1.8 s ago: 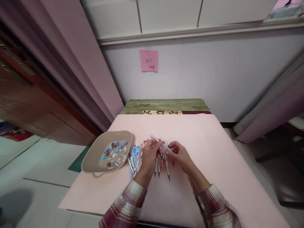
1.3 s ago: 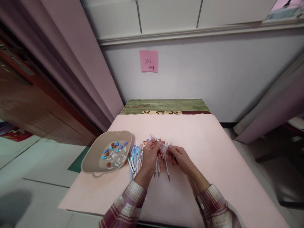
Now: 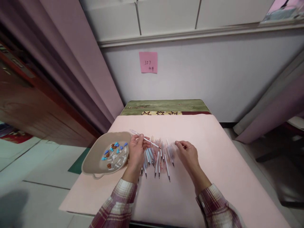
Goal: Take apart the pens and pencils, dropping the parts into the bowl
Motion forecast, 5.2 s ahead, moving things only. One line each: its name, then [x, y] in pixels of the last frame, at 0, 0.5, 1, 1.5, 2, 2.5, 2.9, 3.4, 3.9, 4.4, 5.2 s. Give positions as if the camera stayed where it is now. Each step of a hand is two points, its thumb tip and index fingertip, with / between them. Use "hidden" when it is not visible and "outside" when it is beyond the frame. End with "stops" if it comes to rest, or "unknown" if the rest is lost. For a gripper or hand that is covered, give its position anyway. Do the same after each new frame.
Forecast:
translucent white pen: [143, 138] [158, 142] [177, 165] [178, 175] [172, 166] [166, 176] [128, 196] [134, 185] [132, 181] [130, 177] [128, 177]
white ink refill with black tip: [170, 153] [170, 153] [170, 153] [170, 153] [170, 153] [170, 153] [170, 153] [170, 153] [170, 153] [170, 153] [168, 142]
left hand: [146, 134]/[142, 137] [159, 135]/[156, 137] [180, 168]/[181, 168] [178, 175]/[177, 177] [173, 168]/[173, 170] [164, 179]/[169, 175] [130, 199]/[133, 196] [132, 188]/[135, 186] [130, 186]/[133, 180] [128, 183]/[131, 178] [126, 183]/[129, 177]
right hand: [176, 142]/[176, 147] [180, 142]/[177, 146] [176, 145]/[174, 144] [174, 147]/[174, 148] [170, 147]/[168, 142] [171, 145]/[171, 142] [173, 146]/[172, 144] [172, 146]/[171, 145] [168, 145]/[169, 144] [169, 144]/[168, 144] [166, 133]/[169, 139]

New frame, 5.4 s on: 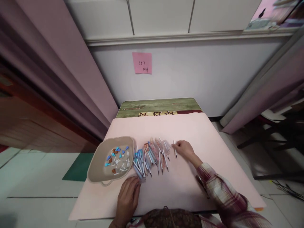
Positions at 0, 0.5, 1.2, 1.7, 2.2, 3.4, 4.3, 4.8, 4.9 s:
translucent white pen: [140, 181] [148, 167] hidden hidden hidden hidden hidden hidden hidden
white ink refill with black tip: [175, 149] [174, 154] [175, 157] stops
left hand: [139, 186]/[141, 181] [152, 167]/[151, 165] [158, 166]/[155, 162] [157, 156]/[158, 159] [166, 136]/[166, 142] [163, 143]/[161, 152] [155, 164]/[154, 158] [158, 161]/[156, 154] [159, 161]/[156, 154]
right hand: [172, 143]/[177, 150] [174, 143]/[174, 146] [176, 147]/[177, 150] [173, 144]/[177, 153] [168, 132]/[170, 143] [170, 140]/[173, 146] [167, 164]/[169, 167] [173, 165]/[174, 168] [174, 164]/[175, 166]

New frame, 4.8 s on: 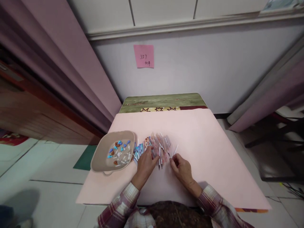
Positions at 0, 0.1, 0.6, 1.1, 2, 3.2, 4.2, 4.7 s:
pale pink translucent pen: hidden hidden hidden hidden [146, 143] [153, 151] [144, 149] [144, 149]
white ink refill with black tip: hidden hidden hidden hidden [175, 150] [163, 157] [148, 151] [149, 152]
left hand: [157, 156]/[155, 149] [157, 156]/[155, 149] [160, 145]/[157, 135] [160, 144]/[158, 132] [146, 147]/[147, 143] [160, 157]/[159, 152] [144, 150]/[145, 149] [146, 151]/[146, 150]
right hand: [171, 160]/[173, 163] [173, 159]/[174, 162] [173, 160]/[173, 159] [173, 159]/[173, 159] [182, 157]/[180, 158] [174, 164]/[174, 163] [178, 155]/[181, 160] [170, 147]/[173, 151]

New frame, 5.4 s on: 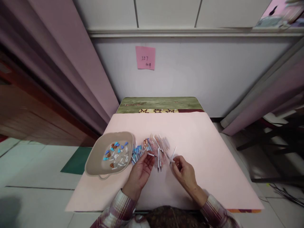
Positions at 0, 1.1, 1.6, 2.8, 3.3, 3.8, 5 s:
pale pink translucent pen: [146, 152] [144, 149] [143, 148] [148, 149] [157, 152] stops
white ink refill with black tip: [151, 155] [154, 151] [153, 151] [157, 153] hidden hidden hidden
translucent pen front tube: [171, 159] [171, 151] [168, 157] [168, 161] [169, 156] [166, 159] [166, 159]
left hand: [147, 153]/[147, 152] [147, 149]/[148, 148] [148, 148]/[149, 148] [153, 148]/[154, 148] [157, 149]/[158, 151] [158, 150]/[159, 151] [160, 150]/[161, 151]
right hand: [174, 163]/[174, 162] [176, 156]/[175, 155] [174, 163]/[172, 161] [172, 164]/[171, 164] [172, 160]/[171, 157] [172, 159]/[172, 164] [166, 163]/[170, 161]

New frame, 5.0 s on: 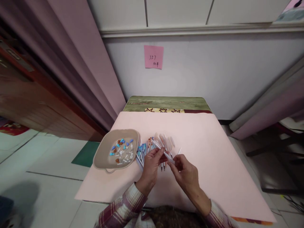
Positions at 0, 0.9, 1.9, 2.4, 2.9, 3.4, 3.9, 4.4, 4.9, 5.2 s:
pale pink translucent pen: [164, 152] [165, 153] [164, 154] [168, 154] [200, 128] stops
left hand: [165, 149]/[166, 150] [165, 151]/[166, 151] [167, 153]/[165, 153] [168, 153]/[165, 152] [166, 155]/[164, 153] [163, 154]/[161, 153] [153, 163]/[151, 161] [154, 172]/[154, 173] [152, 175]/[155, 176] [153, 175]/[155, 177]
right hand: [170, 163]/[174, 161] [171, 163]/[174, 161] [170, 164]/[172, 169] [173, 161]/[175, 164] [203, 132]/[205, 134] [204, 131]/[207, 132] [177, 145]/[176, 147] [162, 158]/[165, 157] [160, 164]/[162, 163] [162, 164]/[164, 165]

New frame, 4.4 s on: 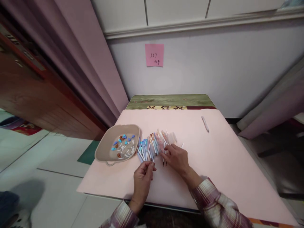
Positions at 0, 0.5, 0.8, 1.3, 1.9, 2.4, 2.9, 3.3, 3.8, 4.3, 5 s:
white ink refill with black tip: [181, 148] [181, 148] [181, 148] [181, 148] [181, 148] [179, 153] [183, 153] [174, 160] [168, 164] [161, 166] [161, 163]
clear pen barrel: hidden hidden [161, 156] [159, 161] [158, 165] [153, 161] [154, 159] [154, 159] [152, 159] stops
left hand: [154, 164]/[154, 166] [151, 167]/[154, 169] [152, 167]/[154, 170] [160, 165]/[161, 163] [160, 168]/[162, 165] [152, 161]/[156, 159] [153, 160]/[155, 159] [155, 161]/[156, 158] [153, 161]/[154, 158] [153, 163]/[155, 160] [155, 161]/[157, 161]
right hand: [162, 151]/[166, 151] [160, 158]/[163, 157] [162, 158]/[164, 159] [163, 168]/[163, 167] [184, 157]/[183, 159] [182, 156]/[176, 150] [186, 155]/[185, 157] [175, 163]/[176, 160] [169, 170]/[170, 165] [160, 173]/[158, 169] [184, 146]/[184, 147]

